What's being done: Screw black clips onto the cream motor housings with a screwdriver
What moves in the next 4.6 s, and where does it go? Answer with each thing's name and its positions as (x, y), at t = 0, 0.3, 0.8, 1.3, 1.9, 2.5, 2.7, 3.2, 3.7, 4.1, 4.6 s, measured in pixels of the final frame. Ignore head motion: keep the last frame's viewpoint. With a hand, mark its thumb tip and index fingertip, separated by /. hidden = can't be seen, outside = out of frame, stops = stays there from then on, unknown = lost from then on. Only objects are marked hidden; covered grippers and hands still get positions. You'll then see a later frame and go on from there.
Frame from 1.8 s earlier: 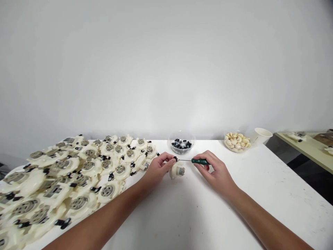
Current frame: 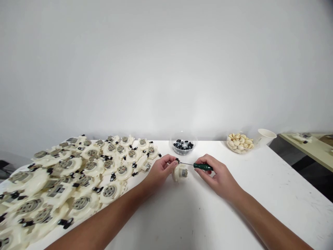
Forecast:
cream motor housing with black clip: (180, 172) (180, 173) (180, 173) (179, 173) (180, 173) (178, 167) (179, 169) (173, 168) stops
left hand: (178, 162)/(178, 164) (178, 163)/(178, 166) (179, 163)/(178, 166) (178, 163)/(177, 166) (178, 163)/(178, 166) (183, 170)/(180, 158) (186, 174)/(185, 165) (181, 167)/(181, 164) (183, 173)/(182, 168) (181, 172)/(182, 168) (181, 178)/(181, 167)
right hand: (198, 169)/(197, 168) (198, 168)/(196, 168) (198, 169)/(199, 166) (197, 167)/(197, 168) (198, 163)/(200, 173) (193, 171)/(192, 174) (195, 168)/(193, 170) (197, 171)/(196, 170) (197, 171)/(193, 168) (198, 171)/(193, 168) (199, 169)/(196, 165)

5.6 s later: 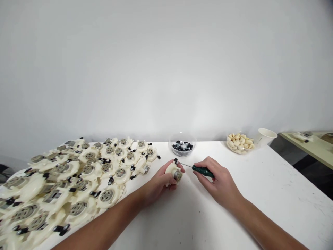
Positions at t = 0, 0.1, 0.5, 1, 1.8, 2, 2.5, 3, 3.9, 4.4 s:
cream motor housing with black clip: (174, 172) (175, 173) (175, 174) (176, 178) (175, 178) (175, 178) (175, 178) (175, 177) (175, 178) (176, 181)
green-handled screwdriver: (198, 169) (198, 170) (198, 170) (198, 174) (198, 173) (197, 173) (197, 172) (197, 176) (198, 176) (198, 180)
left hand: (176, 183)/(182, 170) (176, 184)/(183, 171) (178, 187)/(183, 173) (175, 193)/(185, 177) (176, 194)/(184, 177) (176, 192)/(183, 176) (175, 191)/(182, 175) (176, 190)/(183, 177) (177, 191)/(183, 178) (176, 195)/(184, 182)
right hand: (198, 172)/(194, 168) (197, 172)/(194, 168) (198, 173)/(193, 169) (199, 175)/(194, 172) (193, 175)/(196, 175) (192, 173)/(195, 175) (193, 171)/(196, 177) (195, 178)/(194, 178) (191, 174)/(197, 180) (192, 179)/(196, 185)

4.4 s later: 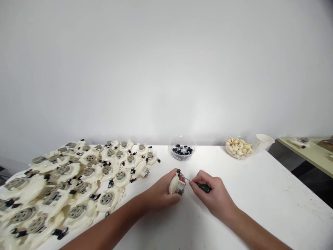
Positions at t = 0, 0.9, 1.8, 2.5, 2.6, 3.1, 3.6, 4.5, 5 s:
cream motor housing with black clip: (176, 185) (178, 187) (178, 186) (178, 185) (179, 185) (177, 182) (175, 177) (178, 182) (179, 183)
green-handled screwdriver: (197, 184) (197, 185) (195, 184) (196, 184) (197, 184) (203, 173) (197, 177) (198, 180) (199, 181)
left hand: (175, 199)/(184, 186) (177, 200)/(185, 188) (178, 199)/(185, 187) (178, 198)/(185, 186) (179, 198)/(185, 186) (179, 197)/(186, 181) (177, 191)/(184, 176) (178, 195)/(186, 181) (180, 197)/(186, 183)
right hand: (192, 183)/(195, 189) (192, 182)/(201, 191) (193, 183)/(196, 191) (190, 184)/(197, 189) (193, 182)/(196, 188) (200, 174)/(195, 172) (196, 180)/(190, 175) (196, 182)/(192, 179) (197, 183)/(193, 181)

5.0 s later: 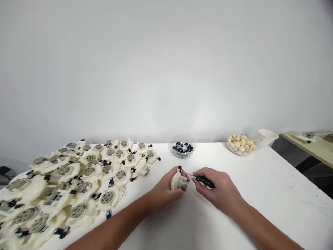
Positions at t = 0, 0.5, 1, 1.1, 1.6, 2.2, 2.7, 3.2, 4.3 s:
cream motor housing with black clip: (179, 181) (179, 186) (178, 186) (179, 186) (178, 182) (179, 185) (177, 181) (180, 189) (172, 168)
green-handled screwdriver: (200, 178) (201, 183) (197, 181) (197, 180) (199, 181) (199, 183) (198, 178) (199, 176) (200, 170)
left hand: (180, 196)/(186, 181) (180, 201)/(187, 186) (179, 201)/(185, 186) (179, 201)/(185, 185) (179, 195)/(185, 181) (178, 201)/(185, 188) (179, 195)/(184, 181) (179, 204)/(185, 182) (171, 160)/(181, 163)
right hand: (197, 181)/(194, 179) (196, 182)/(195, 185) (191, 177)/(197, 185) (191, 177)/(199, 186) (192, 183)/(193, 180) (192, 181)/(199, 189) (190, 177)/(195, 180) (189, 179)/(190, 181) (196, 171)/(196, 171)

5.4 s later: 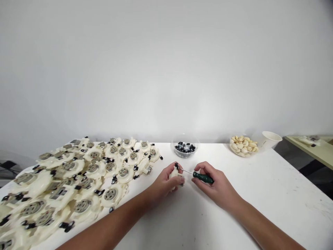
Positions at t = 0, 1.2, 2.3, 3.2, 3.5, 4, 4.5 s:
cream motor housing with black clip: (176, 176) (182, 178) (175, 173) (181, 177) (182, 178) (182, 181) (186, 182)
green-handled screwdriver: (198, 176) (201, 174) (198, 173) (202, 170) (202, 172) (201, 176) (204, 176)
left hand: (185, 178)/(181, 175) (181, 163)/(182, 168) (178, 164)/(179, 164) (181, 168)/(180, 169) (181, 168)/(181, 170) (182, 170)/(181, 173) (184, 170)/(183, 173)
right hand: (195, 179)/(196, 174) (197, 176)/(196, 174) (196, 176)/(196, 174) (197, 173)/(196, 170) (197, 174)/(197, 171) (198, 178)/(199, 177) (198, 177)/(202, 181)

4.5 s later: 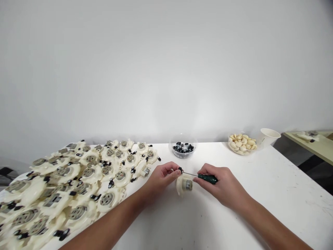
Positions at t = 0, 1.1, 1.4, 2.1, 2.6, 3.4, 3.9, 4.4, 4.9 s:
cream motor housing with black clip: (184, 184) (176, 179) (175, 179) (176, 182) (175, 181) (176, 181) (176, 177) (167, 166) (175, 177)
green-handled screwdriver: (202, 177) (198, 178) (196, 180) (197, 185) (196, 182) (197, 183) (199, 172) (200, 173) (197, 181)
left hand: (181, 172)/(181, 174) (182, 189)/(189, 171) (181, 184)/(185, 179) (181, 186)/(183, 185) (179, 185)/(183, 183) (180, 186)/(183, 185) (182, 192)/(182, 169) (168, 166)/(174, 159) (178, 183)/(182, 175)
right hand: (196, 178)/(201, 182) (193, 179)/(195, 178) (191, 181)/(194, 180) (191, 184)/(191, 186) (191, 184)/(191, 184) (188, 180)/(192, 188) (194, 173)/(193, 170) (195, 173)/(193, 170) (193, 183)/(188, 178)

